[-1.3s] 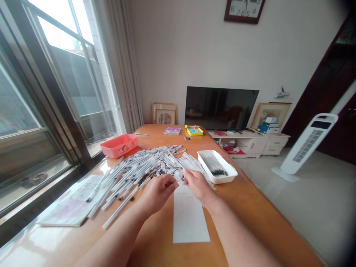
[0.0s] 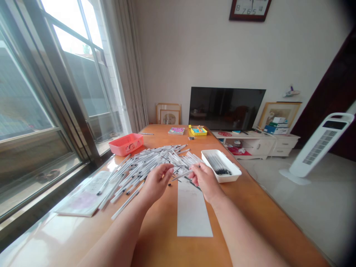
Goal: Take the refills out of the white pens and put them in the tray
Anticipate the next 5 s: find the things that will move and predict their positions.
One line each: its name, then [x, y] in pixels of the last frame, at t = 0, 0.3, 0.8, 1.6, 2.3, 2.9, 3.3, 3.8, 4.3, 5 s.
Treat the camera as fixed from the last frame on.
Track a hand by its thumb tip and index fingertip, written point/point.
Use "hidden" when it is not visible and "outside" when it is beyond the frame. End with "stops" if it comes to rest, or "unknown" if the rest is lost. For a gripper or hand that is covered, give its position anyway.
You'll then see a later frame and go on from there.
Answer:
translucent white pen barrel: [182, 175] [197, 174] [196, 173] [193, 173] [186, 168] [178, 169] [177, 169] [179, 169] [178, 170] [185, 167]
left hand: [172, 172]/[174, 169] [175, 177]/[180, 174] [181, 185]/[186, 178] [181, 186]/[187, 180] [175, 168]/[176, 167] [169, 163]/[170, 163] [169, 164]/[170, 163] [171, 165]/[172, 164] [170, 165]/[172, 164] [165, 162]/[165, 161]
right hand: [193, 166]/[192, 170] [207, 163]/[205, 167] [204, 164]/[201, 168] [200, 164]/[198, 168] [199, 162]/[199, 165] [184, 173]/[183, 173] [183, 174]/[182, 174] [185, 174]/[184, 174] [184, 176]/[184, 175] [194, 167]/[192, 167]

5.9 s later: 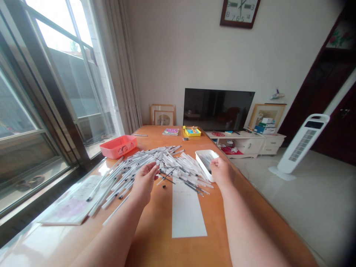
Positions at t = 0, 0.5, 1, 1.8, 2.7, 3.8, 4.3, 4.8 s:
translucent white pen barrel: [214, 158] [221, 160] [219, 159] [193, 168] [182, 172] [190, 167] [187, 169] [184, 171]
thin black pen refill: [164, 175] [163, 176] [162, 177] [166, 179] [169, 180] [169, 180] [166, 179] [169, 180]
left hand: [159, 165]/[157, 163] [157, 164]/[154, 163] [158, 167]/[156, 166] [158, 181]/[160, 183] [172, 176]/[173, 178] [163, 180]/[169, 177] [156, 176]/[159, 172] [164, 180]/[167, 179]
right hand: [213, 164]/[212, 164] [213, 166]/[211, 167] [207, 162]/[206, 162] [192, 170]/[191, 172] [187, 172]/[186, 171] [193, 168]/[191, 166] [193, 178]/[192, 179] [192, 177]/[192, 178]

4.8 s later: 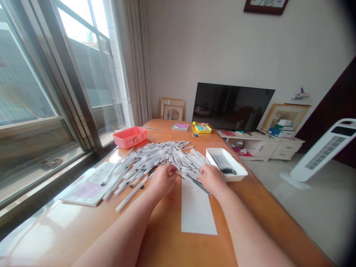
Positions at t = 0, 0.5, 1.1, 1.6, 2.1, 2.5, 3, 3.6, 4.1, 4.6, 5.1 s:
translucent white pen barrel: [196, 167] [192, 169] [187, 168] [188, 168] [192, 169] [194, 168] [192, 168] [182, 162] [173, 159] [176, 159] [187, 168]
thin black pen refill: hidden hidden [198, 163] [206, 158] [204, 162] [200, 165] hidden hidden hidden hidden hidden
left hand: [174, 173]/[177, 173] [185, 175]/[187, 174] [190, 175]/[189, 175] [186, 174]/[187, 174] [187, 176]/[189, 177] [187, 177]/[189, 178] [187, 177]/[188, 178] [181, 171]/[181, 169] [175, 166]/[175, 165] [177, 168]/[178, 166] [184, 176]/[186, 174]
right hand: [202, 174]/[202, 175] [198, 167]/[199, 168] [200, 161]/[198, 162] [219, 153]/[214, 154] [215, 154]/[210, 157] [209, 157]/[205, 157] [208, 157]/[204, 157] [206, 173]/[206, 173] [181, 184]/[172, 180] [184, 183]/[177, 182] [206, 160]/[205, 158]

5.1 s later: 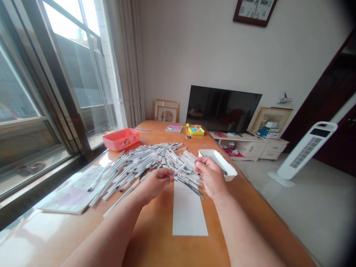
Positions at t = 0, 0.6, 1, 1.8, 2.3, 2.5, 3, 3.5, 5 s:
translucent white pen barrel: [179, 170] [175, 168] [176, 170] [182, 170] [184, 170] [184, 170] [184, 170] [183, 170] [187, 173]
right hand: [197, 162]/[196, 160] [192, 178]/[191, 179] [189, 182]/[190, 184] [198, 167]/[200, 167] [197, 161]/[197, 161] [196, 161]/[196, 160] [194, 162]/[193, 160] [194, 162]/[193, 160] [194, 164]/[198, 175]

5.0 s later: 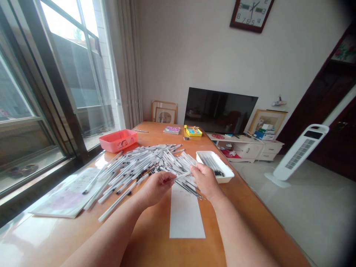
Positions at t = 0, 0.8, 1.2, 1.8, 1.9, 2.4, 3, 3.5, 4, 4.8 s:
translucent white pen barrel: [184, 174] [183, 177] [181, 175] [182, 175] [182, 176] [182, 176] [182, 175] [181, 176] [182, 175] [177, 175]
left hand: [176, 182]/[178, 184] [179, 184]/[175, 188] [178, 182]/[175, 185] [178, 178]/[176, 189] [179, 181]/[176, 189] [178, 179]/[177, 190] [178, 181]/[174, 186] [176, 182]/[172, 186] [177, 181]/[173, 186] [165, 168]/[165, 169]
right hand: [191, 166]/[195, 176] [189, 166]/[191, 178] [191, 164]/[186, 169] [189, 165]/[189, 175] [188, 165]/[188, 176] [188, 165]/[186, 173] [189, 164]/[184, 172] [186, 166]/[184, 175] [187, 164]/[184, 173] [188, 165]/[187, 170]

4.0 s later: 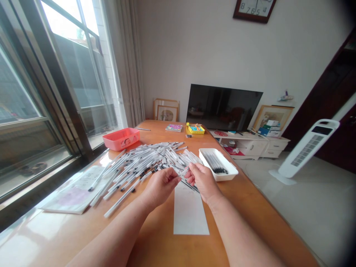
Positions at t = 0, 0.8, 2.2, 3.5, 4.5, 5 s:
translucent white pen barrel: [185, 172] [180, 172] [191, 169] [186, 166] [177, 167] [173, 169]
left hand: [180, 178]/[177, 183] [168, 166]/[168, 167] [159, 175]/[162, 174] [167, 168]/[168, 168] [167, 163]/[167, 164] [167, 162]/[168, 160]
right hand: [190, 162]/[187, 170] [191, 163]/[190, 167] [199, 160]/[198, 164] [199, 159]/[198, 163] [188, 167]/[189, 169] [176, 177]/[172, 173]

